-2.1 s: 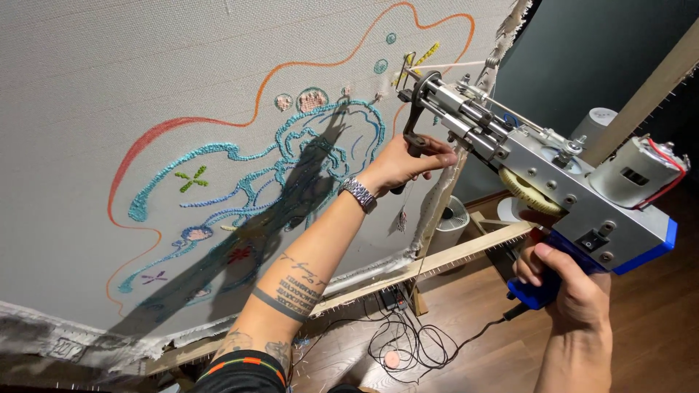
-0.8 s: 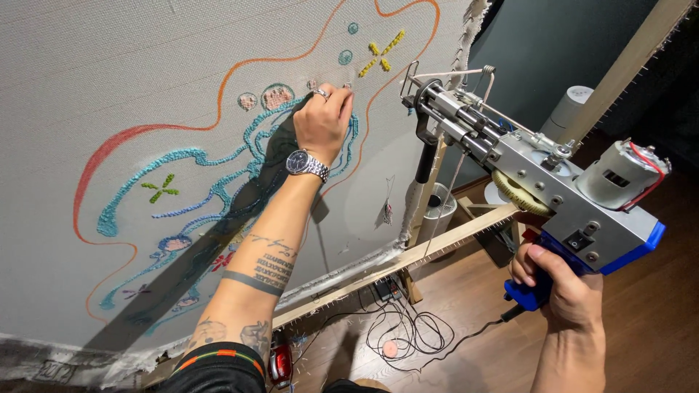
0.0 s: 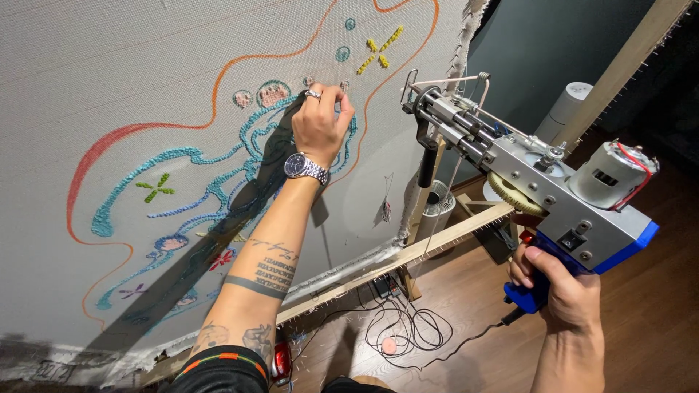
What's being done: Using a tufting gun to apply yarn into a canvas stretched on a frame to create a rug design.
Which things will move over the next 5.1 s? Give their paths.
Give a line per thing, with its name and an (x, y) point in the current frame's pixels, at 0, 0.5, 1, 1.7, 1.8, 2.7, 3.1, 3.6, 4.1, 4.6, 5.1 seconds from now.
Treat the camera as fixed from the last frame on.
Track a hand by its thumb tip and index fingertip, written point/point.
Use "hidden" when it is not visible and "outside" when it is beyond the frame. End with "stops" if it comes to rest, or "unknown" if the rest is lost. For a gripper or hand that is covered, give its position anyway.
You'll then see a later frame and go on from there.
silver and blue tufting gun: (533, 186) (526, 186) (536, 187) (527, 191) (527, 190) (523, 197) (518, 199) (510, 189) (506, 192) (507, 194) (465, 212)
left hand: (341, 97)/(339, 100) (353, 91)/(347, 89) (353, 92)/(348, 92) (355, 90)/(350, 87) (355, 95)/(351, 94) (354, 104)/(351, 106) (373, 114)/(366, 119) (408, 178)/(408, 151) (427, 184)/(429, 190) (426, 193)/(428, 195) (377, 218)/(391, 211)
right hand: (529, 248)/(535, 273) (526, 249)/(533, 251) (533, 253)/(532, 243) (526, 256)/(535, 248) (527, 254)/(535, 243) (523, 258)/(532, 256) (523, 262)/(528, 254) (523, 255)/(517, 247) (527, 261)/(532, 241) (527, 264)/(509, 248) (524, 195)/(546, 167)

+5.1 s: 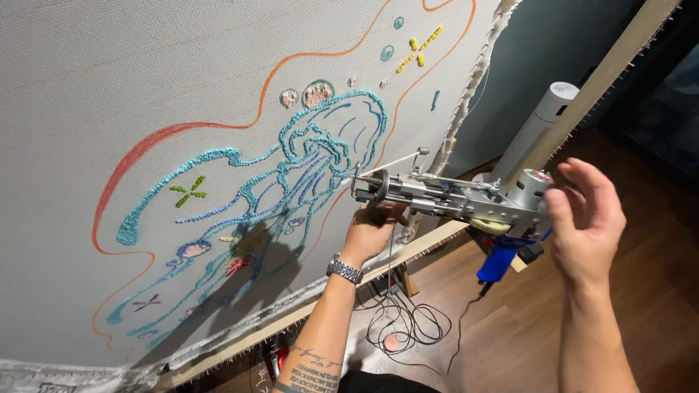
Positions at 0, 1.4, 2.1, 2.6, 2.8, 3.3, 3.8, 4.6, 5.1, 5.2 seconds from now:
silver and blue tufting gun: (481, 207) (458, 253) (439, 216) (456, 217) (457, 218) (465, 218) (478, 217) (521, 180) (530, 157) (527, 155)
left hand: (392, 215)/(405, 208) (390, 231)/(393, 239) (361, 222)/(377, 235) (377, 233)/(388, 240) (375, 235)/(378, 237) (378, 238)/(382, 240) (388, 237)/(392, 236) (441, 169)/(434, 165) (447, 140)/(440, 145) (445, 139)/(435, 150)
right hand: (552, 191)/(572, 164) (358, 200)/(361, 205) (519, 265)/(457, 255) (494, 254)/(471, 259) (488, 258)/(465, 259) (489, 259)/(469, 261) (498, 261)/(494, 271) (535, 239)/(538, 240) (530, 224)/(527, 210) (528, 222)/(524, 212)

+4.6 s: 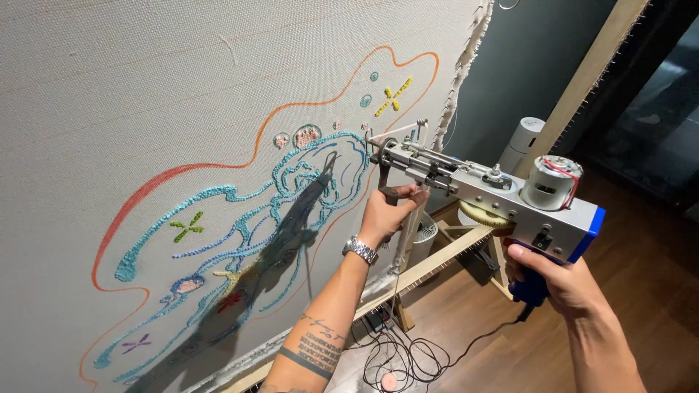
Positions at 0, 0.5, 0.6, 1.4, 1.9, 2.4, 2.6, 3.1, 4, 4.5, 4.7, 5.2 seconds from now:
silver and blue tufting gun: (494, 200) (498, 180) (495, 178) (490, 171) (457, 161) (456, 164) (458, 164) (500, 168) (538, 186) (551, 191) (553, 192) (539, 192)
left hand: (426, 195)/(419, 192) (429, 170)/(423, 175) (426, 170)/(419, 179) (423, 161)/(418, 171) (399, 145)/(394, 142) (396, 141)/(392, 137) (401, 144)/(398, 152) (418, 166)/(427, 168) (392, 148)/(402, 144) (391, 140)/(380, 147) (364, 106)/(352, 91) (362, 147)/(368, 157)
right hand: (511, 249)/(514, 250) (504, 235)/(501, 224) (502, 233)/(499, 226) (494, 225)/(485, 213) (457, 212)/(463, 224) (457, 209)/(457, 205) (459, 213)/(462, 212) (507, 226)/(499, 211) (542, 243)/(555, 256) (561, 253)/(549, 249) (563, 254)/(577, 260) (555, 258)/(559, 259)

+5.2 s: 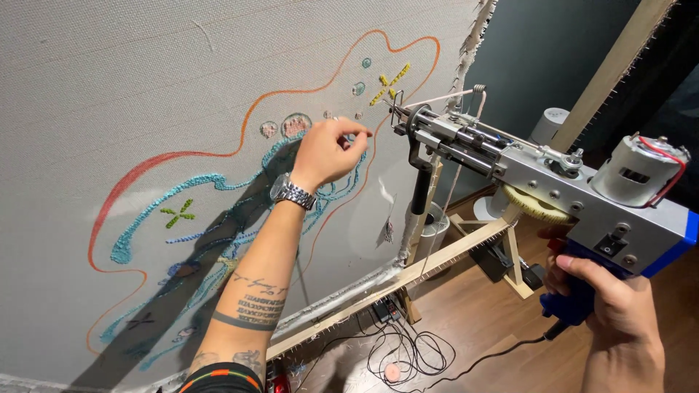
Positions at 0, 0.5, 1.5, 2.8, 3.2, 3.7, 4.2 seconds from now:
silver and blue tufting gun: (548, 187) (516, 190) (525, 189) (531, 195) (530, 193) (532, 196) (538, 182)
left hand: (362, 136)/(369, 146) (425, 180)/(411, 186) (442, 187)/(428, 201) (436, 195)/(442, 197) (429, 201)/(437, 200) (429, 205)/(445, 204) (439, 185)/(450, 184)
right hand: (562, 257)/(566, 259) (535, 260)/(532, 234) (551, 261)/(543, 253) (561, 261)/(530, 254) (559, 258)/(531, 253) (559, 261)/(520, 243) (558, 254)/(553, 243)

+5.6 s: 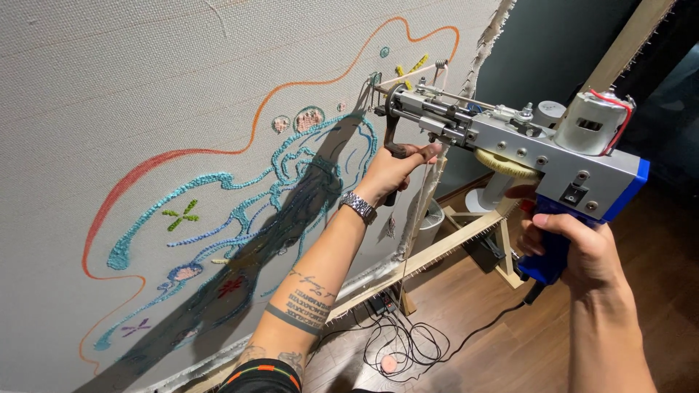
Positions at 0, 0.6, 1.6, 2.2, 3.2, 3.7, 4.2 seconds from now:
silver and blue tufting gun: (520, 150) (471, 145) (476, 147) (513, 149) (504, 151) (495, 145) (460, 145)
left hand: (438, 146)/(435, 165) (401, 130)/(399, 133) (400, 130)/(386, 137) (426, 144)/(437, 146) (426, 164)/(430, 166) (426, 154)/(423, 163) (401, 136)/(400, 137)
right hand: (538, 220)/(511, 197) (465, 212)/(472, 214) (476, 220)/(483, 225) (530, 228)/(542, 220) (526, 228)/(517, 220) (512, 221)/(505, 205) (462, 216)/(471, 216)

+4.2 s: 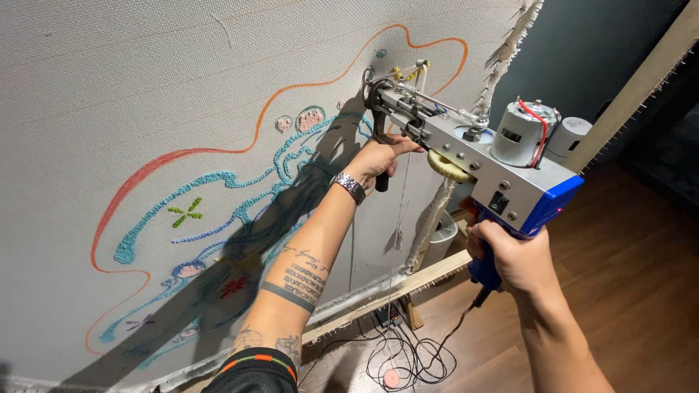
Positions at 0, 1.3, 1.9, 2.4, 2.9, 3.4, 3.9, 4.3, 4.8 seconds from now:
silver and blue tufting gun: (470, 158) (511, 164) (537, 166) (537, 175) (516, 173) (508, 173) (495, 165) (477, 155) (467, 152)
left hand: (413, 147)/(412, 149) (434, 156)/(446, 159) (446, 153)/(446, 155) (360, 106)/(353, 107) (403, 162)/(397, 152) (435, 171)/(439, 167) (435, 166)/(434, 167) (423, 152)/(422, 156) (417, 146)/(413, 146)
right hand: (468, 227)/(476, 228) (528, 243)/(537, 231) (550, 252)/(547, 238) (555, 260)/(551, 228) (536, 251)/(539, 232) (529, 250)/(521, 227) (516, 244)/(520, 222) (486, 233)/(480, 211) (465, 228)/(474, 222)

